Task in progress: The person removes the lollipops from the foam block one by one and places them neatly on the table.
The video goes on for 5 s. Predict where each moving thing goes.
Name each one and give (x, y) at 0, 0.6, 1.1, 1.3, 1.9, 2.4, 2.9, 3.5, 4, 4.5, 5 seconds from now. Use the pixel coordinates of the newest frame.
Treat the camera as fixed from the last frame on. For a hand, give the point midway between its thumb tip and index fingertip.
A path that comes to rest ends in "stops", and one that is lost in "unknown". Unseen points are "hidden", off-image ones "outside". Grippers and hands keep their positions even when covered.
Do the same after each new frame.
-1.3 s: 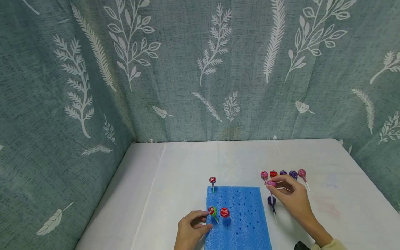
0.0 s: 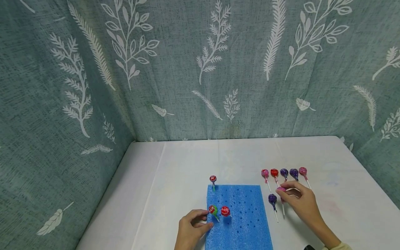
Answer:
pink lollipop: (281, 191) (283, 195) (283, 197) (283, 198) (284, 199) stops
right hand: (272, 187) (273, 190) (273, 193) (274, 195) (274, 197) (275, 196) (272, 191) (257, 198) (242, 202) (225, 206) (213, 213)

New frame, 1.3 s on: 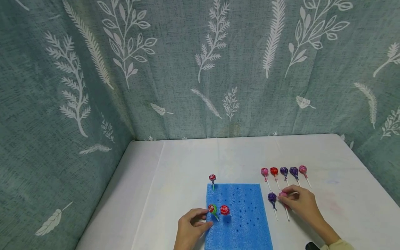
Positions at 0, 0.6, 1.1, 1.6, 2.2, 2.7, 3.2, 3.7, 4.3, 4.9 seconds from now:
right hand: (273, 194) (273, 196) (275, 194) (272, 190) (257, 197) (242, 202) (224, 205) (212, 212) (214, 207) (220, 205)

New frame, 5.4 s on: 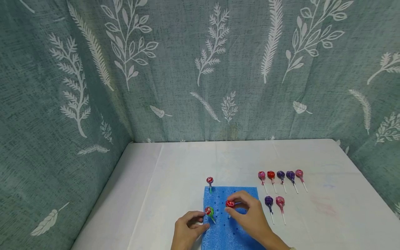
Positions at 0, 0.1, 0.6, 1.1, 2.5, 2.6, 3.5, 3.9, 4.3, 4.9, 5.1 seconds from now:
red lollipop: (230, 205) (232, 204) (245, 198) (255, 194) (275, 192) (276, 192) (286, 192) (288, 194) stops
right hand: (221, 202) (223, 201) (236, 195) (246, 191) (266, 188) (268, 188) (276, 188) (277, 189) (278, 192) (280, 193) (281, 195)

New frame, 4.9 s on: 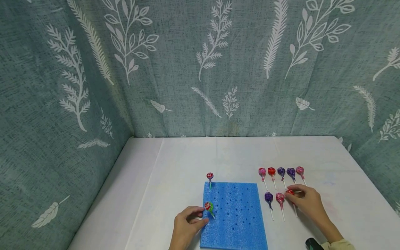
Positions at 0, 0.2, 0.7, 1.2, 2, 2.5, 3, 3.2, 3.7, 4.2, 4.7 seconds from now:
right hand: (281, 190) (281, 192) (281, 193) (280, 191) (265, 186) (245, 191) (227, 196) (220, 199) (205, 203) (199, 210) (204, 209)

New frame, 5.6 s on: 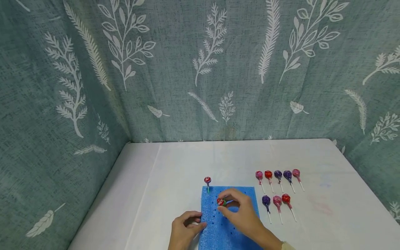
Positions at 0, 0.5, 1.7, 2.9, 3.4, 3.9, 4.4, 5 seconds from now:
green and red lollipop: (222, 203) (235, 198) (264, 191) (287, 188) (293, 190) (298, 192) (298, 195) (298, 196)
right hand: (212, 201) (225, 196) (255, 188) (277, 185) (283, 186) (287, 188) (288, 193) (288, 194)

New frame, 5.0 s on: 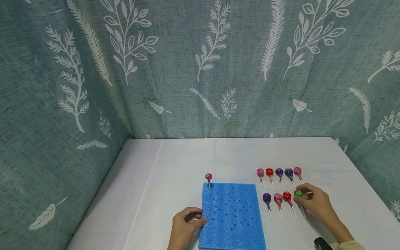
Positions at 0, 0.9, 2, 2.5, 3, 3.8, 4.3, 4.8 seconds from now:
right hand: (289, 192) (291, 190) (260, 179) (237, 179) (218, 177) (201, 177) (199, 182) (203, 175)

